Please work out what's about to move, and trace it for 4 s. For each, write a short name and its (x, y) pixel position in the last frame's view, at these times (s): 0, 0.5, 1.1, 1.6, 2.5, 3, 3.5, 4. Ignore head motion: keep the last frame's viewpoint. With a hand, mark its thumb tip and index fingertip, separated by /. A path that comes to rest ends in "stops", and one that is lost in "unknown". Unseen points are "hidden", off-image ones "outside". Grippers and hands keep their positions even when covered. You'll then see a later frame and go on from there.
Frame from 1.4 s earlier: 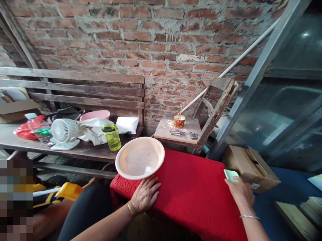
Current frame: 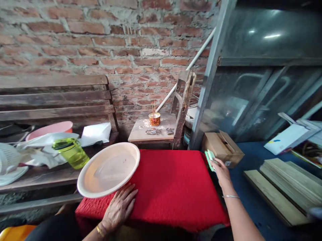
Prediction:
pale green scrub brush: (210, 160) (207, 164) (211, 173) (207, 161) (180, 167) (206, 166) (185, 160) (220, 170)
right hand: (210, 161)/(210, 159) (206, 163)/(206, 162) (211, 170)/(209, 172) (208, 159)/(205, 159) (181, 175)/(180, 170) (204, 170)/(207, 166) (185, 165)/(186, 161) (216, 167)/(220, 169)

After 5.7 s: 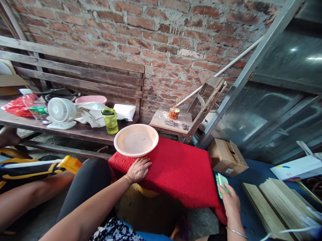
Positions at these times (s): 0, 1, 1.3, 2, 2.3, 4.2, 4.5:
pale green scrub brush: (222, 185) (213, 186) (198, 180) (186, 186) (216, 193) (160, 169) (181, 179)
left hand: (146, 168)/(152, 164) (147, 168)/(152, 163) (147, 168)/(152, 164) (147, 168)/(152, 164) (148, 168)/(153, 164) (153, 215)/(153, 213) (149, 191)/(148, 191)
right hand: (218, 182)/(221, 182) (207, 181)/(212, 179) (196, 183)/(199, 177) (183, 188)/(187, 177) (207, 184)/(217, 184) (155, 170)/(160, 165) (175, 174)/(182, 174)

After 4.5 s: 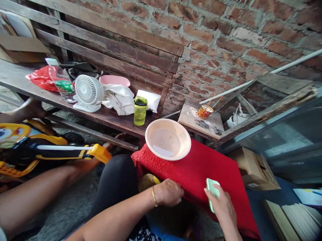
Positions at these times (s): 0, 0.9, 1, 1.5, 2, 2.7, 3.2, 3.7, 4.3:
pale green scrub brush: (213, 192) (197, 175) (204, 178) (190, 173) (203, 171) (197, 172) (224, 186) (206, 170) (218, 170)
left hand: (180, 199)/(178, 197) (175, 188)/(180, 169) (175, 187)/(180, 169) (174, 185)/(179, 169) (175, 183)/(179, 169) (173, 184)/(179, 169) (180, 181)/(184, 169) (178, 170)/(180, 165) (177, 169)/(182, 166)
right hand: (208, 186)/(212, 185) (195, 180)/(196, 172) (201, 183)/(202, 175) (189, 179)/(189, 170) (199, 176)/(201, 171) (195, 178)/(195, 172) (220, 188)/(221, 185) (203, 178)/(204, 171) (215, 175)/(216, 171)

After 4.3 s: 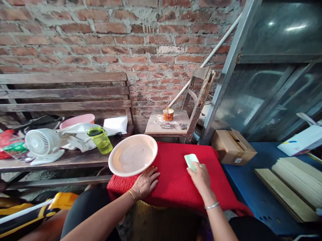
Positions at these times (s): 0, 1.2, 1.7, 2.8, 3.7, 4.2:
pale green scrub brush: (192, 162) (202, 156) (179, 147) (225, 162) (234, 176) (233, 175)
right hand: (190, 168)/(192, 164) (199, 158)/(203, 157) (178, 152)/(179, 149) (222, 162)/(226, 163) (232, 173)/(232, 174) (230, 170)/(230, 171)

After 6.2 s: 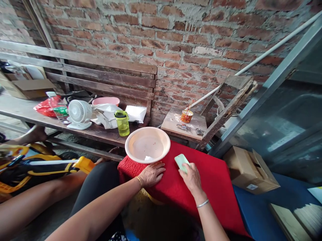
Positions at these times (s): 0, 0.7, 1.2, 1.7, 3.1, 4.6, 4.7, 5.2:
pale green scrub brush: (182, 163) (215, 167) (185, 149) (251, 191) (191, 185) (203, 214) (236, 232) (172, 200)
right hand: (182, 170)/(183, 165) (208, 167)/(213, 168) (184, 154)/(185, 151) (246, 187)/(248, 191) (188, 196)/(191, 188) (203, 226)/(205, 219) (229, 237)/(231, 233) (175, 212)/(174, 204)

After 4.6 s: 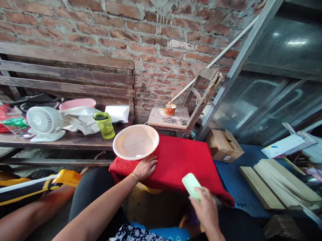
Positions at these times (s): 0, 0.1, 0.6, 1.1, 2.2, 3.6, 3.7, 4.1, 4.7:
pale green scrub brush: (193, 187) (217, 192) (167, 184) hidden (152, 171) (200, 169) (218, 174) (169, 166) (173, 162)
left hand: (154, 165)/(158, 162) (155, 165)/(159, 162) (155, 164)/(158, 162) (153, 166)/(158, 162) (135, 173)/(140, 169) (143, 173)/(147, 171) (143, 173)/(147, 172) (151, 172)/(154, 166) (153, 170)/(156, 163)
right hand: (194, 195)/(195, 190) (212, 197)/(214, 194) (170, 193)/(169, 186) unknown

